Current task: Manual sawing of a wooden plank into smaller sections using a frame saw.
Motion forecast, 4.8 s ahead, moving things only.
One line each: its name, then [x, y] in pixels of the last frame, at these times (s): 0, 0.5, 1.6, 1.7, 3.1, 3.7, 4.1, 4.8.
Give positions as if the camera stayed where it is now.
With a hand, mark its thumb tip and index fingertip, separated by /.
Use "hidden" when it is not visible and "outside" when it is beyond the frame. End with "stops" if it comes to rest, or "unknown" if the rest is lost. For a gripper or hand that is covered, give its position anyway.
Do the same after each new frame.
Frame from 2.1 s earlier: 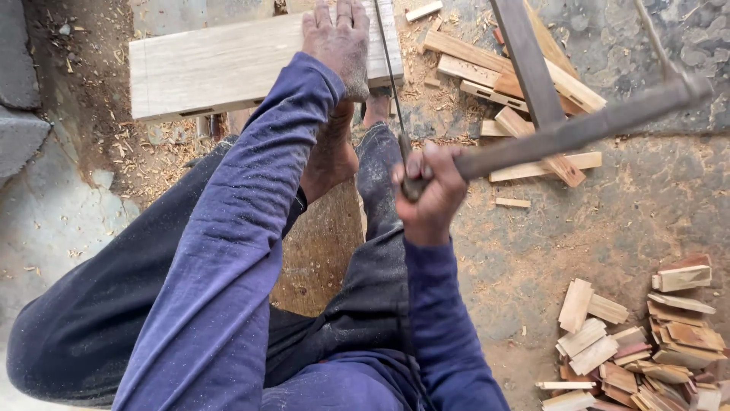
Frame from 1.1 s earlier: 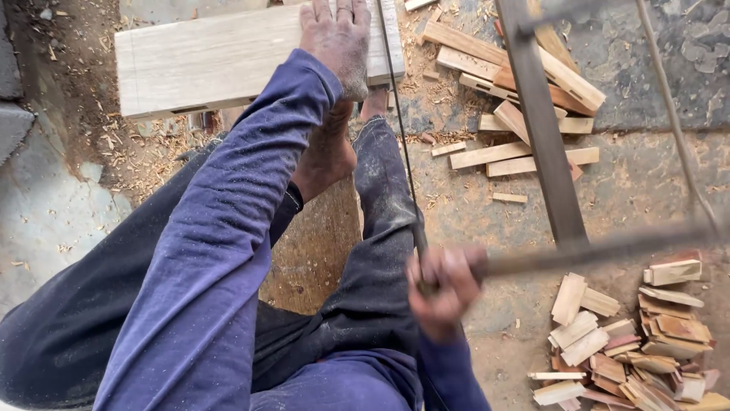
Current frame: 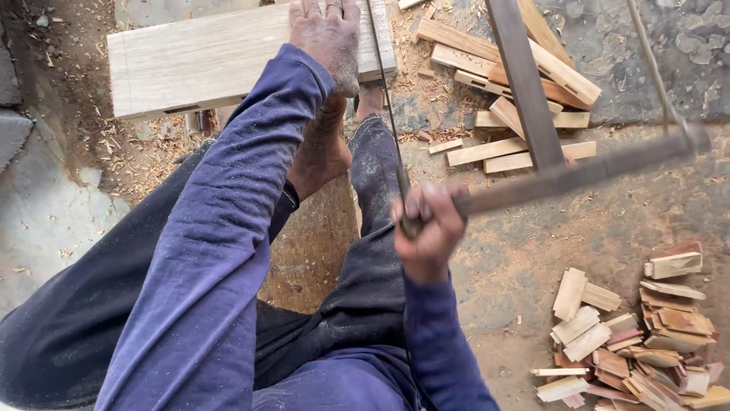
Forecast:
left hand: [346, 86]/outside [346, 90]/[345, 0] stops
right hand: [433, 192]/[449, 204] [417, 122]/[431, 137] [442, 253]/[456, 260] [436, 219]/[451, 230] [446, 251]/[465, 257] [423, 141]/[434, 161] [418, 131]/[433, 143] [409, 86]/[423, 99]

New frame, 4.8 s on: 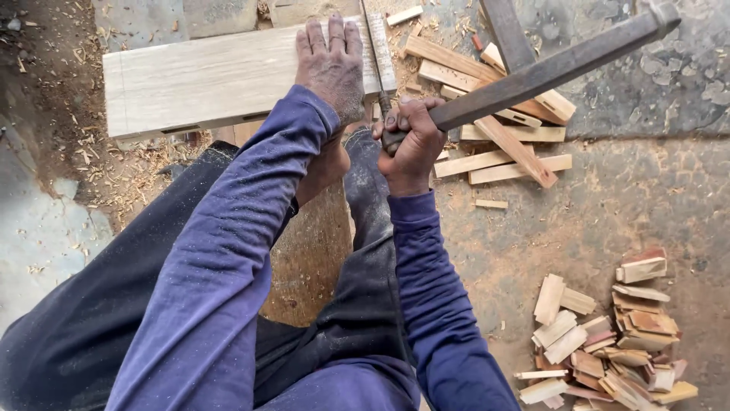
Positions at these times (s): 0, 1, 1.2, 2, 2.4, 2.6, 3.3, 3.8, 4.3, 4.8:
left hand: [356, 97]/[346, 19] [360, 106]/[348, 20] [360, 105]/[350, 19] [364, 111]/[352, 23] [357, 87]/[352, 21] [359, 93]/[355, 26] [358, 85]/[354, 23] [359, 95]/[353, 26] [351, 83]/[350, 17] [355, 80]/[352, 21]
right hand: [409, 101]/[422, 113] [445, 275]/[459, 283] [420, 145]/[432, 158] [437, 215]/[449, 230] [455, 294]/[470, 306] [444, 224]/[456, 242] [426, 118]/[435, 133] [462, 275]/[473, 285] [446, 224]/[458, 236] [425, 133]/[435, 153]

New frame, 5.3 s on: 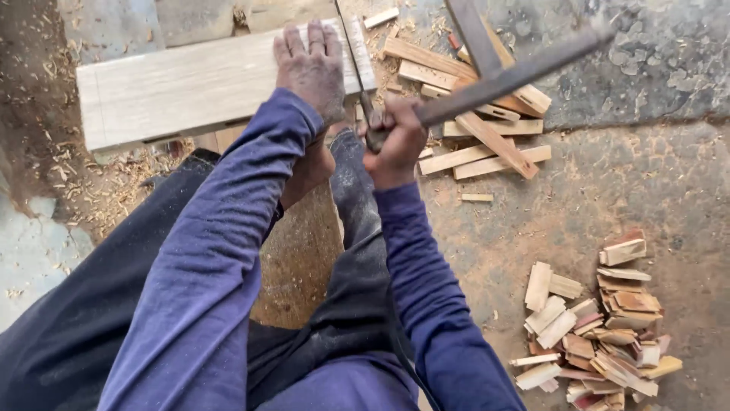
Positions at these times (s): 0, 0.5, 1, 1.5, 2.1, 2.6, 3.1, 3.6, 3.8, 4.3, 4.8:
left hand: [342, 112]/[325, 21] [345, 111]/[326, 21] [326, 91]/[321, 17] [336, 108]/[320, 24] [333, 104]/[319, 21] [330, 86]/[319, 16] [330, 96]/[322, 16] [339, 93]/[320, 9] [329, 90]/[319, 9] [330, 92]/[322, 11] [341, 97]/[326, 10]
right hand: [399, 109]/[408, 125] [419, 197]/[429, 214] [436, 271]/[446, 281] [428, 252]/[438, 263] [413, 207]/[424, 224] [397, 131]/[406, 152] [411, 149]/[422, 170] [438, 243]/[447, 255] [405, 135]/[414, 155] [447, 258]/[455, 272] [425, 144]/[432, 160]

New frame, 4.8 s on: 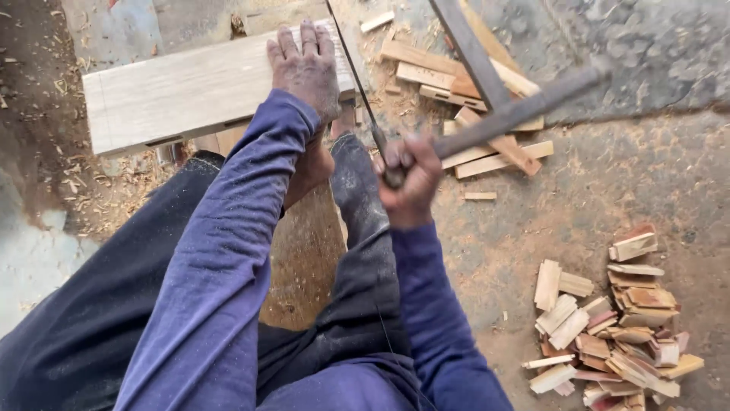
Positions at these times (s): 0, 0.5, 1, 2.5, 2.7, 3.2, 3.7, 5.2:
left hand: [333, 98]/[315, 16] [355, 3]/outside [250, 71]/[198, 72] outside [298, 46]/[267, 44] [318, 130]/[306, 40] [270, 107]/[295, 29] [275, 96]/[281, 27]

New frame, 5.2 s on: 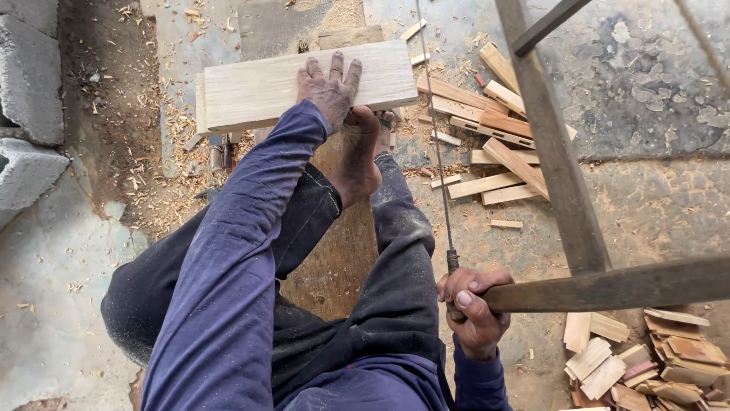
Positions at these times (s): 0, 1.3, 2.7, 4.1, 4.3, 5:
left hand: [344, 113]/[356, 60] [358, 85]/[357, 59] [381, 48]/[367, 34] [366, 108]/[360, 59] [368, 112]/[360, 58] [367, 122]/[362, 61]
right hand: [464, 294]/[476, 284] [468, 229]/[475, 227] [480, 234]/[471, 239] [438, 105]/[441, 124] [437, 134]/[448, 148] [440, 153]/[453, 163]

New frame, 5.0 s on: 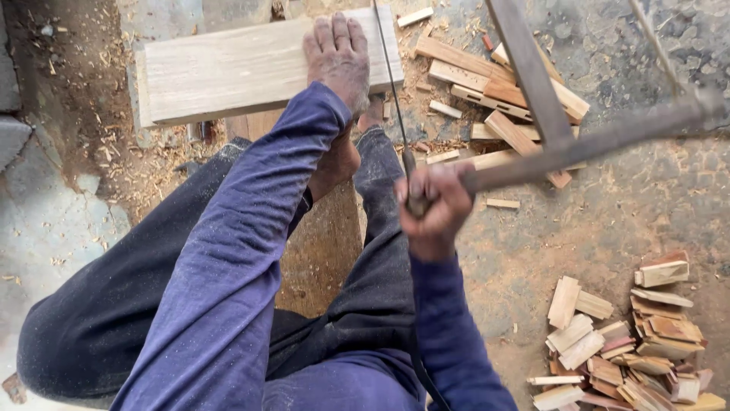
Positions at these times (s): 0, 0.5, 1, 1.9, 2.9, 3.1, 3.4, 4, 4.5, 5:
right hand: [438, 166]/[452, 178] [439, 125]/[444, 142] [462, 275]/[480, 278] [435, 148]/[449, 160] [437, 149]/[452, 163] [443, 201]/[460, 212] [456, 229]/[471, 243] [435, 119]/[447, 134] [456, 215]/[467, 233] [472, 273]/[488, 279]

